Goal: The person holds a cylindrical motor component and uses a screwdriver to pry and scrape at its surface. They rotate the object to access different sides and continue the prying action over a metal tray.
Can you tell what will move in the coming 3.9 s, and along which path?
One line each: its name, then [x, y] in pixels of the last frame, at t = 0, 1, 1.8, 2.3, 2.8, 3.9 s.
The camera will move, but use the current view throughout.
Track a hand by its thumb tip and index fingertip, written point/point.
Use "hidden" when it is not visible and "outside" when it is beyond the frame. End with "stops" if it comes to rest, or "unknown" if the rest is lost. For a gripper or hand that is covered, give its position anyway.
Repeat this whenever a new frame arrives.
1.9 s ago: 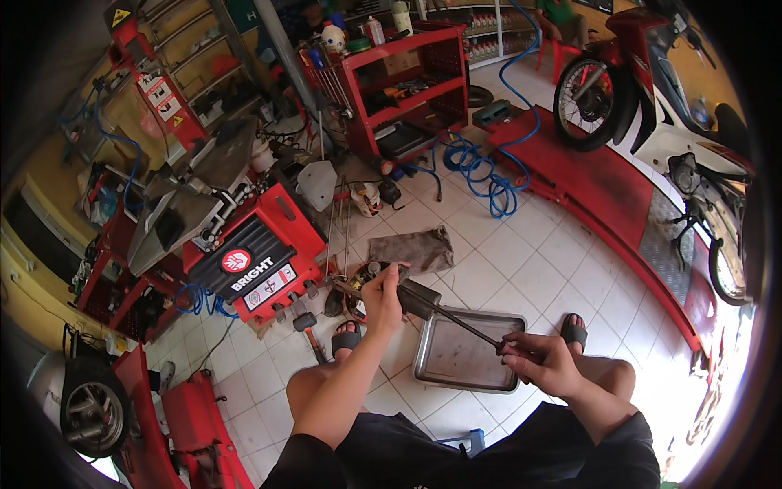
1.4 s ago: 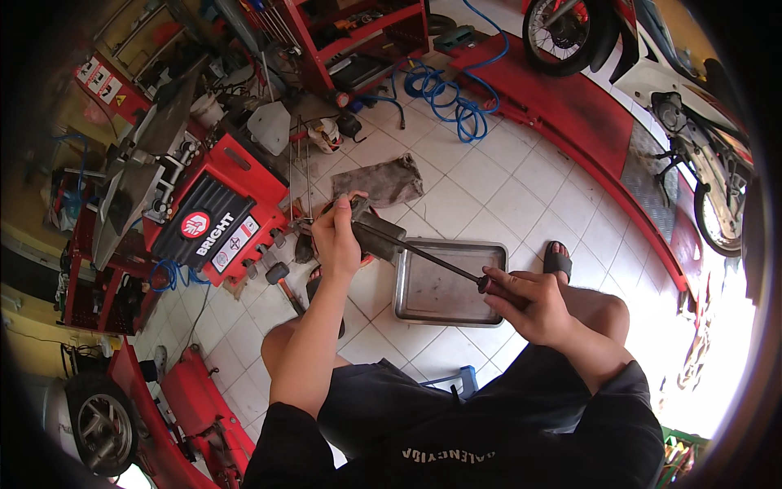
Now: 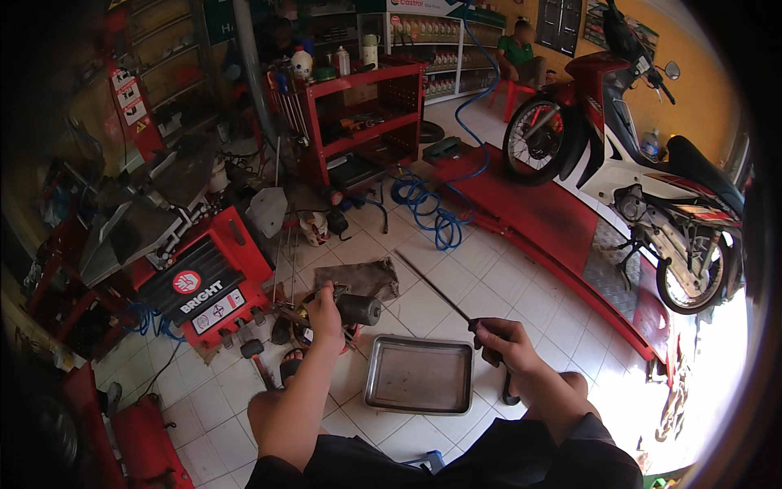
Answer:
cylindrical metal starter motor: [356, 308] [331, 304] [343, 307] [344, 310] stops
long red-handled screwdriver: [459, 312] [429, 299] [453, 283] [443, 294] [442, 296] [482, 254]
left hand: [325, 282]/[340, 291] [302, 284]/[330, 282] [319, 302]/[347, 299] [323, 303]/[350, 302] [320, 306]/[348, 306] [330, 308]/[353, 307]
right hand: [480, 330]/[471, 327] [449, 319]/[432, 321] [458, 303]/[442, 304] [450, 309]/[439, 314] [450, 310]/[437, 316] [491, 278]/[473, 273]

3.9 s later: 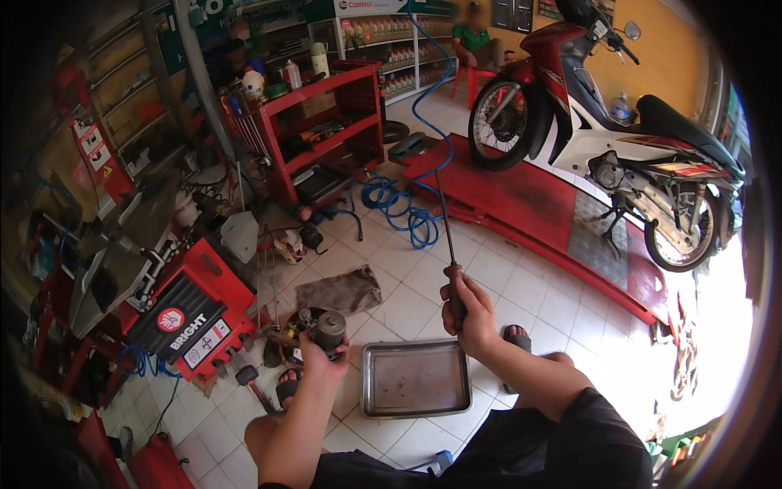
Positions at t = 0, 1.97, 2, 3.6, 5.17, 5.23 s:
cylindrical metal starter motor: [328, 330] [334, 327] [335, 327] [237, 350] [305, 337] [304, 335]
long red-handled screwdriver: [451, 252] [415, 262] [414, 263] [421, 382] [438, 355] [437, 349]
left hand: [310, 327]/[331, 322] [315, 323]/[334, 320] [316, 322]/[335, 319] [240, 338]/[258, 323] [277, 318]/[303, 309] [280, 317]/[306, 308]
right hand: [463, 275]/[446, 273] [434, 293]/[422, 286] [433, 295]/[421, 287] [425, 393]/[429, 390] [419, 371]/[423, 366] [421, 364]/[425, 359]

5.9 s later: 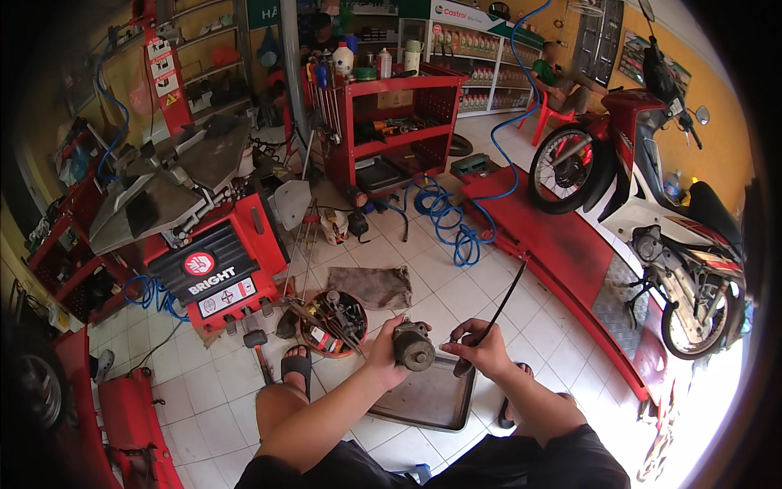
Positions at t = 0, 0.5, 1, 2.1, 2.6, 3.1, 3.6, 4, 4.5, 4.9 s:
cylindrical metal starter motor: [414, 348] [415, 350] [413, 351] [416, 364] [414, 370] [442, 362] [439, 360] [436, 368] [437, 373] [416, 377]
long red-handled screwdriver: [494, 320] [505, 324] [502, 327] [470, 371] [457, 384] [472, 370] [481, 371] [470, 375] [473, 377] [452, 392]
left hand: [400, 316]/[421, 326] [404, 319]/[428, 330] [402, 320]/[427, 331] [410, 324]/[435, 340] [415, 335]/[435, 350] [432, 337]/[447, 359] [431, 334]/[445, 358] [431, 341]/[446, 364] [433, 343]/[444, 366] [418, 341]/[439, 355]
right hand: [447, 345]/[456, 342] [455, 349]/[459, 344] [454, 343]/[453, 340] [444, 362]/[441, 350] [449, 371]/[444, 358] [456, 368]/[454, 359] [460, 368]/[455, 357] [459, 376]/[453, 365] [462, 379]/[458, 370] [451, 380]/[445, 367]

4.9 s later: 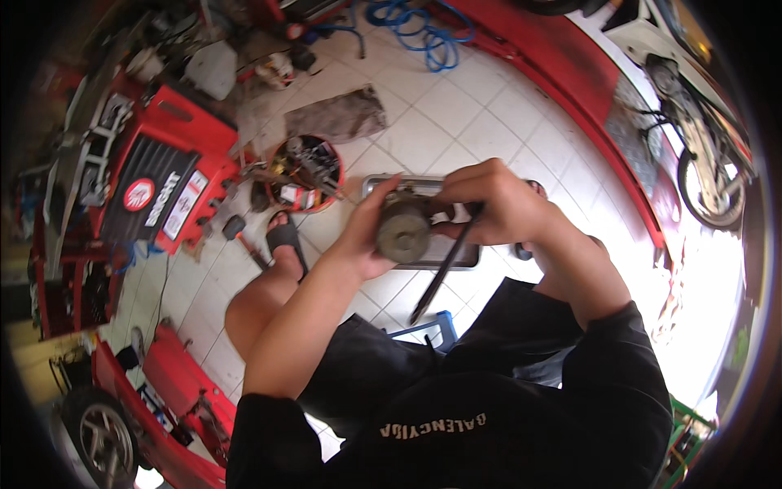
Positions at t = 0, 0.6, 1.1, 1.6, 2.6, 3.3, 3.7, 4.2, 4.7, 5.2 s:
cylindrical metal starter motor: [403, 229] [407, 239] [387, 228] [377, 218] [382, 215] [382, 221] [385, 225] [387, 222] [393, 227] [403, 226]
long red-handled screwdriver: [456, 248] [463, 251] [415, 245] [457, 201] [462, 194] [462, 199] [463, 201] [461, 203] [468, 202] [439, 249]
left hand: [395, 176]/[430, 191] [397, 179]/[430, 197] [391, 179]/[426, 196] [369, 190]/[393, 201] [385, 177]/[411, 188] [386, 178]/[413, 188] [385, 183]/[412, 192] [385, 186]/[411, 194] [385, 189]/[413, 197] [394, 170]/[425, 184]
right hand: [452, 230]/[441, 212] [452, 237]/[446, 216] [443, 237]/[441, 212] [427, 234]/[404, 201] [436, 227]/[433, 209] [434, 231]/[425, 209] [439, 235]/[424, 210] [434, 239]/[425, 212] [442, 241]/[419, 206] [452, 230]/[434, 191]

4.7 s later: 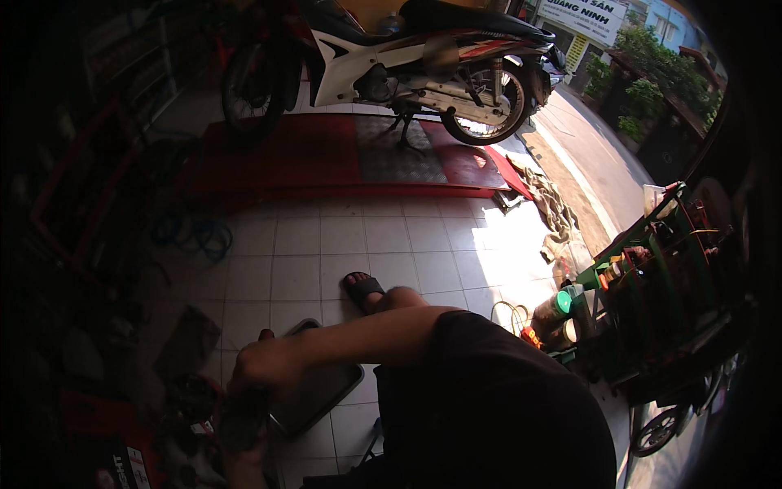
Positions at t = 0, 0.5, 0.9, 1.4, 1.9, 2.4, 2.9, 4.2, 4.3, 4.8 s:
cylindrical metal starter motor: [243, 419] [247, 414] [202, 415] [195, 413] [196, 416] [201, 413] [226, 413] [233, 408] [235, 409] [241, 404]
long red-handled screwdriver: [265, 369] [268, 416] [246, 280] [245, 305] [237, 308] [235, 292] [268, 356] [264, 384] [275, 400] [273, 389]
left hand: [219, 400]/[236, 393] [212, 385]/[235, 380] [174, 396]/[204, 378] [173, 399]/[196, 379] [172, 400]/[198, 381] [175, 397]/[197, 383] [177, 399]/[203, 383] [194, 403]/[213, 384] [194, 403]/[213, 384] [204, 400]/[221, 383]
right hand: [272, 407]/[240, 398] [266, 398]/[234, 386] [231, 297]/[236, 233] [237, 296]/[222, 291] [247, 304]/[204, 292] [231, 299]/[218, 306] [250, 356]/[242, 376] [249, 395]/[216, 394] [252, 408]/[232, 406] [251, 397]/[234, 399]

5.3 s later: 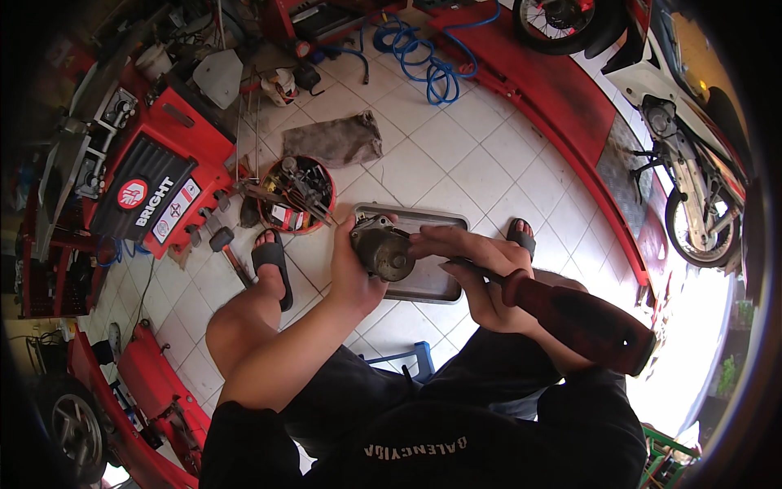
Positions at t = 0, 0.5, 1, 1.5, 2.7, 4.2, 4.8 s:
cylindrical metal starter motor: [382, 249] [374, 246] [380, 248] [390, 255] [386, 253] [408, 279] [376, 257]
long red-handled screwdriver: [491, 275] [487, 294] [503, 271] [515, 263] [456, 211] [547, 373] [523, 385]
left hand: [349, 216]/[388, 215] [337, 214]/[375, 210] [339, 215]/[379, 211] [350, 217]/[387, 216] [374, 225]/[412, 241] [379, 233]/[414, 247] [327, 208]/[374, 205]
right hand: [445, 264]/[433, 233] [439, 269]/[423, 245] [448, 250]/[441, 218] [441, 262]/[446, 233] [448, 233]/[436, 205] [614, 453]/[608, 415] outside/[594, 464]

